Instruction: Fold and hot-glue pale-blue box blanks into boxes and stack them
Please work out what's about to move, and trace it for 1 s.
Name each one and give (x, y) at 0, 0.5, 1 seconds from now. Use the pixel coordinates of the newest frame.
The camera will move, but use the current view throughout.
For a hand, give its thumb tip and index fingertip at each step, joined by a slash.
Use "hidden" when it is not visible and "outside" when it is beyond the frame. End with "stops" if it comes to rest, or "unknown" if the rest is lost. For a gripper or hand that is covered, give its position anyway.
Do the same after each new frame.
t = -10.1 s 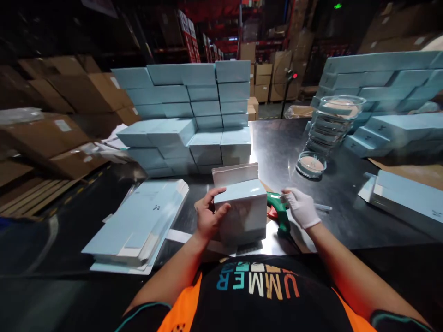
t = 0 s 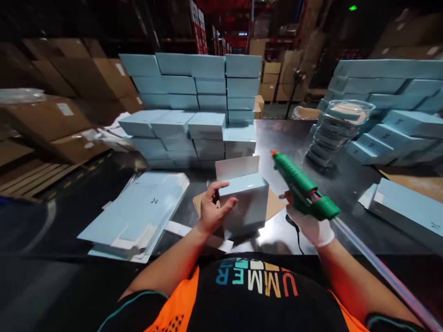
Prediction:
green hot glue gun: (302, 187) (295, 185) (279, 212)
right hand: (285, 205)/(282, 197) (276, 198)/(277, 201) (272, 183)/(268, 179)

